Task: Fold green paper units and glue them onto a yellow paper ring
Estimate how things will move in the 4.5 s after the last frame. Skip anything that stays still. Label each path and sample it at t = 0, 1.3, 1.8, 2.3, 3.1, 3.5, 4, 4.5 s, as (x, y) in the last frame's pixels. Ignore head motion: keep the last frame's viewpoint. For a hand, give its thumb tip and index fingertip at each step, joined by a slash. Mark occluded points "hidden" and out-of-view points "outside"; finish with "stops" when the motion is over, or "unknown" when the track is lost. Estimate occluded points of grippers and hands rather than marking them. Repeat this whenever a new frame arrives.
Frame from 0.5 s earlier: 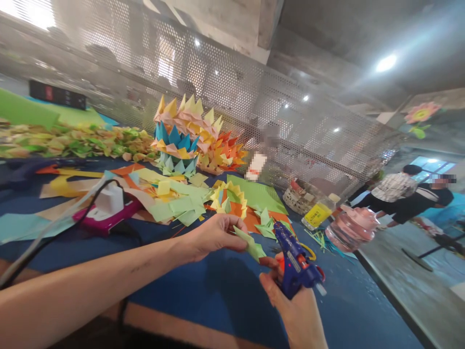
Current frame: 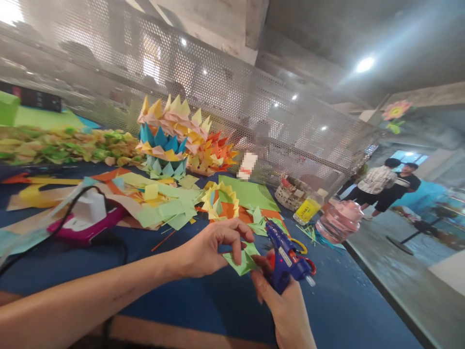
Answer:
blue hot glue gun: (286, 258) hidden hidden (258, 277) (261, 283) (287, 308) (369, 290) (349, 280)
folded green paper unit: (243, 260) (231, 228) (232, 229) (232, 229) (230, 224) (230, 222) (232, 225) (230, 212)
left hand: (236, 265)/(237, 268) (238, 226)/(235, 235) (236, 227)/(235, 238) (237, 227)/(233, 238) (241, 224)/(232, 233) (239, 218)/(233, 231) (239, 221)/(237, 231) (237, 211)/(232, 222)

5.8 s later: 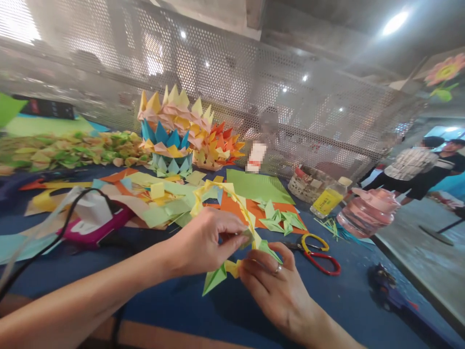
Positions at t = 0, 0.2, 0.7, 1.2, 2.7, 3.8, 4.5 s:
folded green paper unit: (247, 238) (245, 239) (244, 253) (242, 251) (247, 253) hidden (244, 265)
yellow paper ring: (227, 225) (234, 226) (233, 225) (232, 227) (231, 232) stops
left hand: (248, 235)/(243, 251) (244, 238)/(239, 253) (240, 248)/(234, 264) (237, 246)/(223, 255) (245, 252)/(225, 258) (255, 256)/(242, 270) (239, 272)/(261, 246)
right hand: (252, 272)/(237, 279) (254, 277)/(242, 282) (255, 276)/(242, 280) (246, 274)/(248, 283) (251, 263)/(251, 276) (250, 262)/(257, 270) (248, 266)/(253, 269)

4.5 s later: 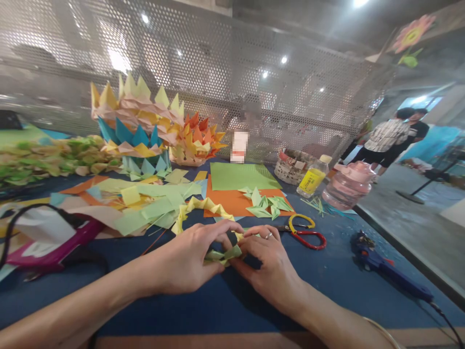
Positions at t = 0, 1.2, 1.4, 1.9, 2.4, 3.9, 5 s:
folded green paper unit: (228, 255) (228, 250) (228, 250) (229, 251) (227, 248) (219, 219) hidden
folded green paper unit: (249, 233) (249, 233) (249, 233) (249, 233) (249, 233) (249, 233) (248, 250)
yellow paper ring: (208, 227) (208, 227) (208, 227) (208, 228) (209, 227) (214, 203) (210, 197)
left hand: (223, 263)/(243, 233) (227, 250)/(218, 262) (230, 249)/(219, 263) (226, 254)/(219, 267) (224, 253)/(223, 257) (193, 217)/(210, 221) (229, 247)/(242, 239)
right hand: (234, 255)/(238, 257) (239, 253)/(238, 257) (238, 253)/(237, 258) (238, 256)/(241, 262) (235, 265)/(233, 248) (256, 223)/(254, 226) (249, 235)/(249, 243)

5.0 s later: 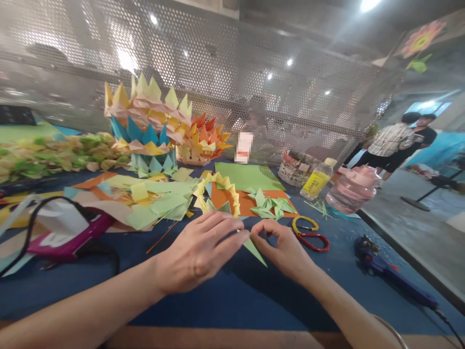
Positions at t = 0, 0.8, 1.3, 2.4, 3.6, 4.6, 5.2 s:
blue hot glue gun: (387, 269) (387, 269) (387, 269) (387, 269) (400, 267) (254, 309) (257, 311)
folded green paper unit: (254, 249) (244, 241) (242, 237) (244, 238) hidden (232, 234) hidden
left hand: (236, 245)/(249, 238) (248, 246)/(247, 243) (247, 241)/(242, 243) (247, 246)/(249, 245) unknown
right hand: (254, 235)/(254, 242) (256, 233)/(251, 235) (265, 226)/(271, 251) (241, 250)/(243, 261) (388, 269)/(390, 268) (256, 303)/(257, 293) (258, 304)/(265, 311)

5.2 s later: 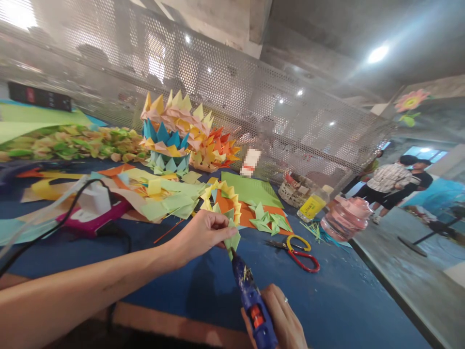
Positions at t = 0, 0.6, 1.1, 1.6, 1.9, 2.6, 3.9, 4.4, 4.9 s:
blue hot glue gun: (252, 301) (251, 308) (309, 312) (366, 284) (360, 288) stops
folded green paper unit: hidden hidden (232, 233) (232, 234) (232, 230) (226, 213) (222, 224) (225, 244) (223, 247)
yellow paper ring: (221, 203) (221, 203) (221, 203) (221, 203) (221, 203) (225, 205) (229, 233) stops
right hand: (248, 306)/(253, 315) (252, 316)/(254, 320) (301, 312)/(312, 303) (355, 291)/(360, 283) (364, 293)/(365, 283) (245, 232)/(237, 216) (222, 260)/(223, 268) (224, 270)/(219, 279) (226, 260)/(221, 271)

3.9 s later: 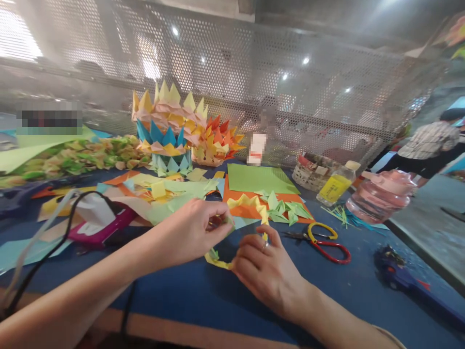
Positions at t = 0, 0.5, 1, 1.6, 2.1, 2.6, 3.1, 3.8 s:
folded green paper unit: (228, 223) (234, 245) (233, 248) (232, 252) (233, 253) (233, 256) (231, 259) (236, 264)
left hand: (230, 225)/(232, 230) (231, 241)/(234, 249) (231, 242)/(221, 257) (229, 243)/(217, 256) (229, 246)/(215, 258) (229, 249)/(213, 258) (228, 253)/(238, 256) (233, 264)/(252, 248)
right hand: (233, 263)/(237, 270) (236, 276)/(232, 284) (237, 263)/(234, 274) (232, 263)/(237, 274) (234, 261)/(234, 270) (233, 257)/(247, 271) (231, 261)/(244, 272) (233, 260)/(240, 271)

